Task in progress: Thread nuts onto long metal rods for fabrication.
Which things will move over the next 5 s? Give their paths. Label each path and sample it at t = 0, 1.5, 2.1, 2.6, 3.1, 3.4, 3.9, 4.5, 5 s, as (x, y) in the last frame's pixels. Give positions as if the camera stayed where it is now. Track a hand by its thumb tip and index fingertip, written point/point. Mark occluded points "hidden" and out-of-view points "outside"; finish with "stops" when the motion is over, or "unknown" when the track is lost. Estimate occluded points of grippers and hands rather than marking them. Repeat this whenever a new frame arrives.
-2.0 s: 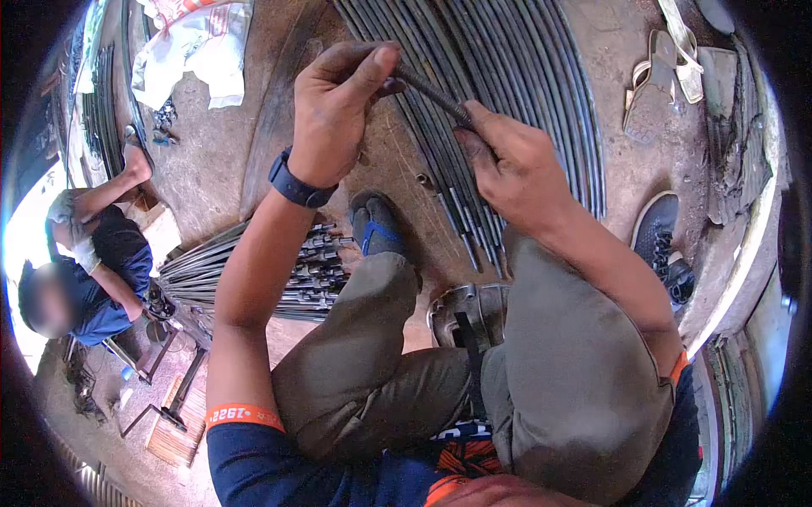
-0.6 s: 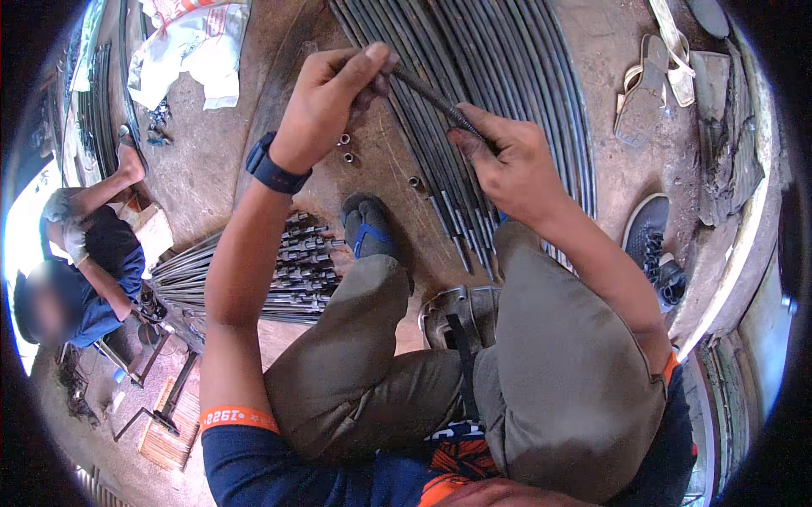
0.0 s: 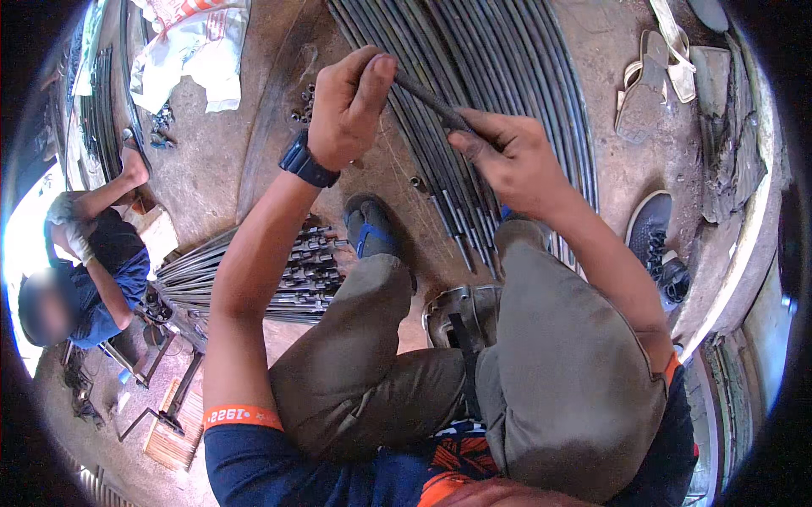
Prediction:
long threaded metal rod: (436, 104) (452, 101) (443, 99) (438, 105) (443, 99) (446, 101) (451, 104) (448, 103) (458, 96)
metal hex nut: hidden (391, 55) (392, 63) (392, 70) (394, 60) (399, 68) (403, 65) (402, 67) (408, 52)
left hand: (391, 63)/(380, 71) (372, 44)/(407, 46) (391, 55)/(399, 57) (391, 56)/(400, 62) (383, 54)/(410, 44) (379, 54)/(391, 54) (383, 57)/(384, 57) (373, 53)/(381, 45) (380, 46)/(375, 16)
right hand: (460, 136)/(455, 114) (466, 131)/(462, 104) (465, 136)/(462, 104) (456, 132)/(457, 124) (453, 127)/(464, 113) (456, 130)/(464, 111) (458, 132)/(464, 110) (464, 132)/(460, 107) (472, 129)/(467, 99)

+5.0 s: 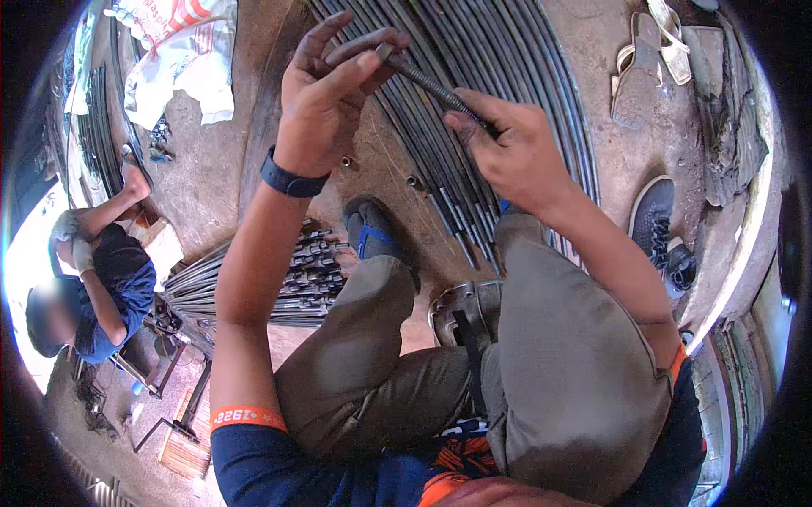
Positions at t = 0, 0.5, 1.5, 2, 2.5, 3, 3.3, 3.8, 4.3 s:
long threaded metal rod: (441, 94) (441, 96) (439, 98) (435, 106) (431, 107) (437, 113) stops
metal hex nut: (387, 53) (389, 59) (391, 65) (387, 77) (380, 82) (398, 87) (405, 87) (404, 87) (389, 85)
left hand: (357, 50)/(352, 20) (355, 54)/(341, 19) (372, 59)/(343, 14) (358, 86)/(332, 32) (361, 81)/(360, 52) (368, 89)/(368, 37) (382, 87)/(383, 72) (382, 82)/(392, 59) (368, 83)/(348, 31)
right hand: (458, 126)/(451, 95) (452, 125)/(450, 100) (457, 134)/(453, 107) (451, 148)/(456, 119) (453, 149)/(449, 128) (456, 151)/(449, 128) (458, 149)/(450, 128) (454, 150)/(451, 126) (451, 149)/(451, 126)

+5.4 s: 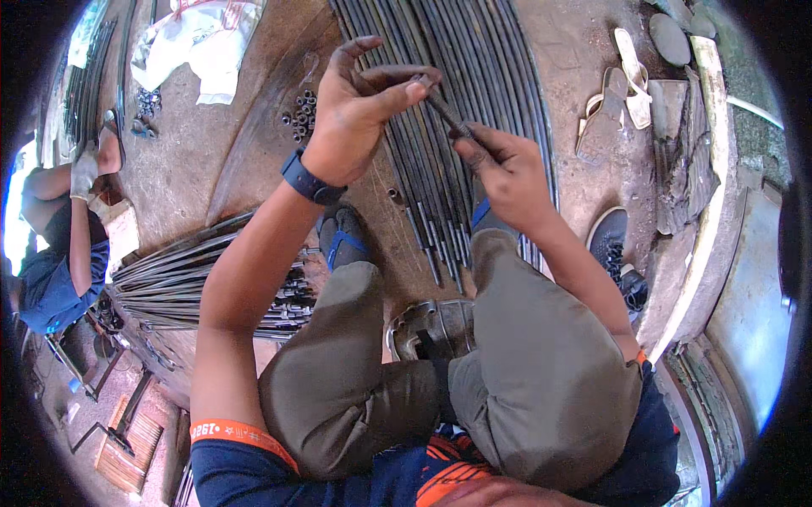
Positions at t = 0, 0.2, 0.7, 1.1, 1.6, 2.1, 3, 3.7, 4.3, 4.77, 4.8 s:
long threaded metal rod: (452, 119) (447, 125) (463, 122) (454, 128) (457, 128) (460, 127) (467, 121) (468, 126) stops
left hand: (412, 85)/(380, 40) (414, 91)/(395, 47) (416, 87)/(386, 42) (415, 97)/(380, 43) (420, 97)/(396, 41) (417, 77)/(406, 60) (431, 77)/(420, 89) (435, 87)/(443, 72) (430, 88)/(397, 53) (432, 84)/(403, 44) (432, 83)/(400, 45)
right hand: (461, 145)/(454, 137) (453, 155)/(454, 145) (462, 147)/(483, 129) (456, 156)/(476, 136) (456, 160)/(477, 142) (462, 154)/(482, 134) (470, 141)/(487, 126) (467, 160)/(484, 144) (465, 151)/(482, 132) stops

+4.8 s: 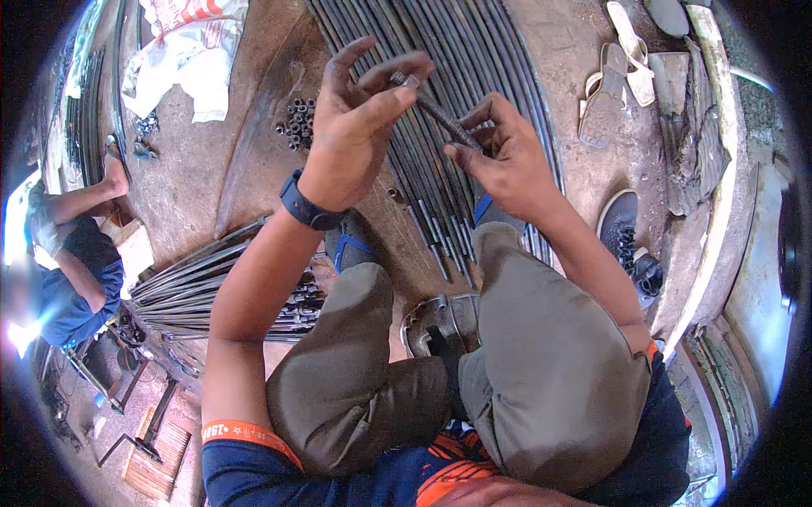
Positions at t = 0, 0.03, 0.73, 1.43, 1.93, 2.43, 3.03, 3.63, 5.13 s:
long threaded metal rod: (452, 125) (450, 125) (453, 125) (456, 119) (459, 118) (460, 118) (464, 116) (467, 119) (473, 114)
metal hex nut: (411, 85) (411, 86) (417, 90) (421, 81) (428, 85) (427, 80) (427, 76) (428, 77) (439, 74)
left hand: (406, 84)/(376, 44) (407, 83)/(373, 46) (399, 83)/(381, 47) (410, 86)/(373, 47) (432, 75)/(410, 107) (432, 77)/(421, 87) (416, 84)/(419, 72) (426, 87)/(421, 86) (425, 76)/(403, 33)
right hand: (454, 151)/(467, 130) (453, 152)/(466, 131) (455, 146)/(471, 125) (462, 145)/(474, 125) (463, 136)/(478, 117) (466, 141)/(476, 120) (466, 137)/(480, 119) stops

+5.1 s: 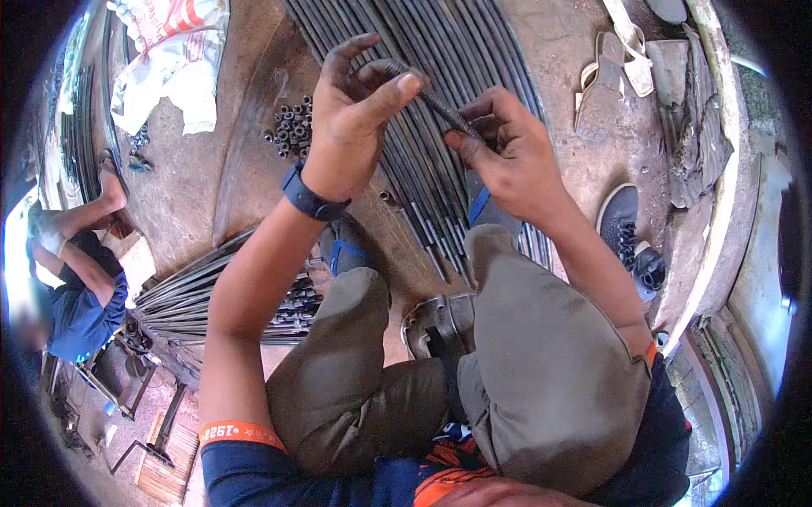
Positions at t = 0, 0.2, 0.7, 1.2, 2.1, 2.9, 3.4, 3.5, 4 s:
long threaded metal rod: (454, 118) (453, 113) (454, 116) (453, 116) (493, 107) (719, 366) (699, 387) (699, 386) (707, 357)
metal hex nut: (416, 79) (411, 76) (415, 79) (415, 85) (458, 74) hidden hidden (743, 415) (755, 369)
left hand: (399, 83)/(376, 37) (399, 82)/(377, 31) (409, 80)/(361, 42) (422, 67)/(418, 64) (439, 54)/(451, 47) unknown
right hand: (452, 140)/(467, 122) (453, 136)/(470, 119) (455, 139)/(468, 120) (462, 137)/(469, 115) (493, 139)/(512, 115) (671, 393)/(702, 364) (663, 401)/(692, 388) (667, 398)/(696, 388) (672, 371)/(702, 366)

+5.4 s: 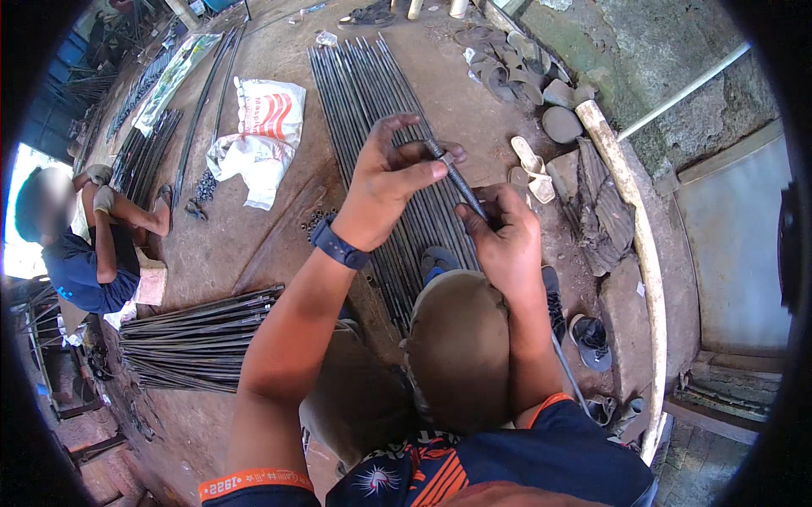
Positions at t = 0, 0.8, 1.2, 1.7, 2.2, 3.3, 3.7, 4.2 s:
left hand: (439, 162)/(418, 120) (440, 164)/(410, 125) (443, 171)/(417, 128) (444, 169)/(414, 124) (438, 169)/(416, 129) (440, 173)/(423, 126) (438, 174)/(415, 127) (445, 180)/(423, 132)

